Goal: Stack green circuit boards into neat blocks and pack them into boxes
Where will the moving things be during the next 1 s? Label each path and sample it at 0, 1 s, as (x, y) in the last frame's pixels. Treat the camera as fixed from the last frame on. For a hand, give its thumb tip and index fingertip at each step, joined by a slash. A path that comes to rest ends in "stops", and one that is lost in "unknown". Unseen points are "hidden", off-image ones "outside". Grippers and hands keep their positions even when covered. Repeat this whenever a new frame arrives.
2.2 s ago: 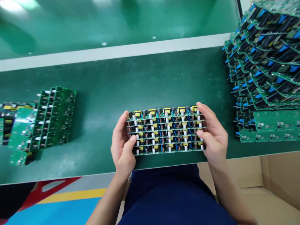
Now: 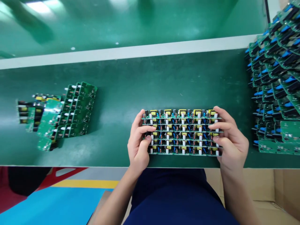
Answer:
right hand: (213, 136)/(210, 130) (193, 124)/(190, 124)

